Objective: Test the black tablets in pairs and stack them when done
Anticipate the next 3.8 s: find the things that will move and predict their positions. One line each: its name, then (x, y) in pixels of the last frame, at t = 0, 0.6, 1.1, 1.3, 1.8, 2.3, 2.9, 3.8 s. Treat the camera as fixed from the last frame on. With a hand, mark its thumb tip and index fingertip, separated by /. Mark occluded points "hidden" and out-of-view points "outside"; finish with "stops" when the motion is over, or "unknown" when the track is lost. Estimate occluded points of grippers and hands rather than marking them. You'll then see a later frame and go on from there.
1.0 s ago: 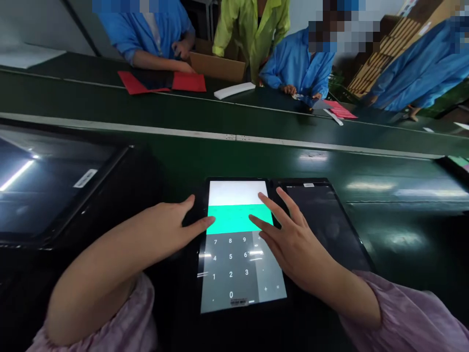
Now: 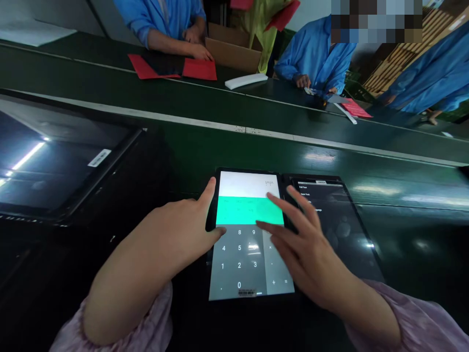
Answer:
left hand: (225, 221)/(205, 176) (214, 200)/(195, 172) (214, 191)/(197, 172) (220, 184)/(203, 160) (221, 181)/(203, 159) (220, 181)/(212, 168) (233, 188)/(211, 163) (223, 175)/(215, 164)
right hand: (275, 232)/(253, 222) (283, 217)/(266, 209) (336, 207)/(316, 202) (337, 211)/(318, 202) (371, 232)/(347, 220) (334, 256)/(313, 252) (345, 230)/(329, 222) (343, 216)/(325, 205)

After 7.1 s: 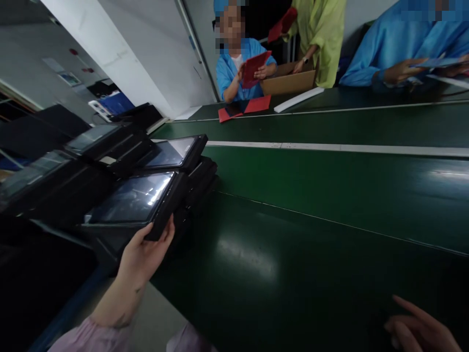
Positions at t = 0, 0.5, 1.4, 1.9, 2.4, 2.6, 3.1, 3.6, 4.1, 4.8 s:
black tablet: (136, 198) (176, 222) (243, 262) (235, 261) (233, 255) (239, 241) (246, 230) stops
black tablet: (173, 154) (223, 199) (337, 302) (329, 305) (319, 288) (313, 270) (314, 258) stops
black foam tray: (161, 171) (199, 205) (280, 279) (274, 277) (273, 273) (272, 256) (277, 246) stops

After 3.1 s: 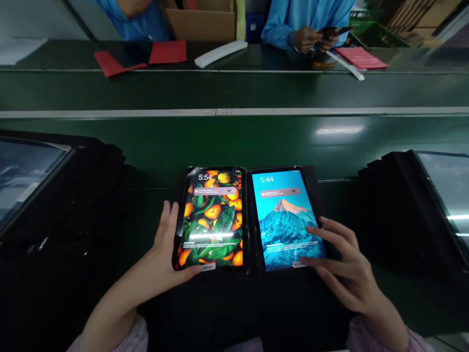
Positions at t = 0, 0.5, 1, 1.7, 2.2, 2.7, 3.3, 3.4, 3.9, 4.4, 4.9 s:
left hand: (200, 257)/(174, 203) (189, 230)/(152, 197) (196, 259)/(168, 205) (184, 237)/(160, 202) (183, 247)/(158, 204) (181, 248)/(161, 204) (179, 228)/(163, 201) (175, 220)/(164, 201) (173, 213)/(166, 201) (172, 216)/(166, 203) (171, 216)/(167, 202)
right hand: (316, 261)/(298, 261) (310, 246)/(292, 240) (303, 265)/(288, 274) (304, 249)/(289, 248) (289, 262)/(274, 262) (293, 250)/(278, 254) (282, 248)/(272, 255) (294, 230)/(280, 229) (304, 211)/(291, 203) (308, 210)/(295, 204) (274, 229)/(264, 226)

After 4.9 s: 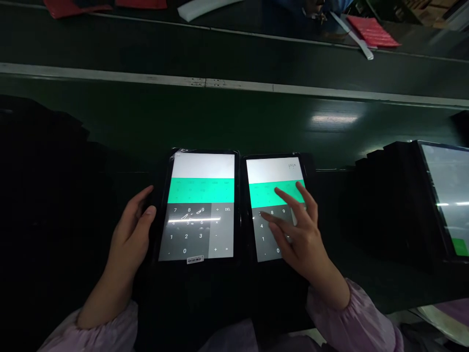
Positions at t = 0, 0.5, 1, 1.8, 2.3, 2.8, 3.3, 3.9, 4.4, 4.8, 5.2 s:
black tablet: (199, 205) (199, 205) (199, 205) (199, 205) (199, 205) (199, 205) (199, 205) (199, 205) (209, 211) (199, 218) (198, 217)
black tablet: (279, 207) (279, 207) (279, 207) (279, 207) (279, 207) (279, 207) (279, 207) (279, 207) (284, 210) (277, 219) (275, 215)
black foam tray: (243, 208) (243, 208) (243, 208) (243, 208) (243, 208) (243, 208) (243, 208) (243, 208) (254, 212) (244, 219) (242, 219)
left hand: (154, 204)/(150, 187) (153, 205)/(149, 188) (155, 200)/(159, 189) (163, 191)/(174, 179) (173, 200)/(175, 176) (183, 205)/(176, 174) (175, 203)/(174, 175) (159, 186)/(161, 168) (180, 175)/(179, 155) (163, 177)/(167, 164) (163, 180)/(168, 164)
right hand: (271, 219)/(260, 215) (314, 197)/(300, 192) (306, 198)/(293, 191) (228, 201)/(220, 194) (237, 199)/(227, 193) (209, 216)/(200, 209) (228, 201)/(222, 193) (280, 184)/(271, 179) (325, 181)/(318, 187) (325, 187)/(314, 197) (270, 221)/(254, 214)

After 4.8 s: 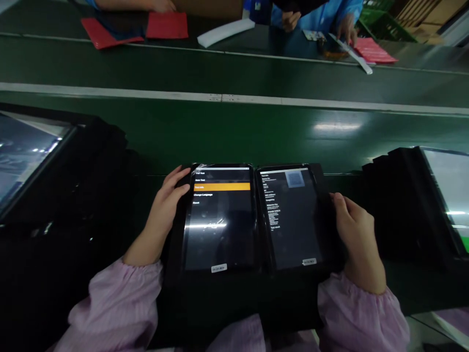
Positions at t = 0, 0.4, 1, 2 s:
left hand: (187, 181)/(190, 169) (188, 183)/(191, 169) (197, 190)/(191, 168) (193, 170)/(196, 159)
right hand: (334, 189)/(323, 200) (287, 219)/(270, 214) (321, 194)/(318, 198) (309, 193)/(295, 190)

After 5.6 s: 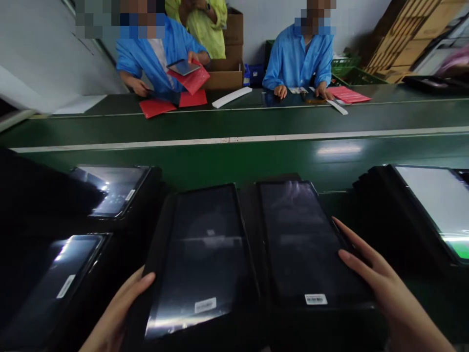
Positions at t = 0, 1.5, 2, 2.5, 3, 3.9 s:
black tablet: (202, 256) (218, 231) stops
black tablet: (306, 242) (290, 226) stops
black foam tray: (256, 249) (256, 231) stops
left hand: (161, 260)/(167, 253) (179, 268)/(174, 233) (203, 278)/(182, 232) (193, 244)/(162, 221) (191, 251)/(168, 228) (188, 254)/(167, 226)
right hand: (337, 244)/(328, 218) (329, 292)/(332, 230) (327, 270)/(332, 232) (315, 251)/(304, 237) (314, 264)/(298, 261) (308, 263)/(291, 255)

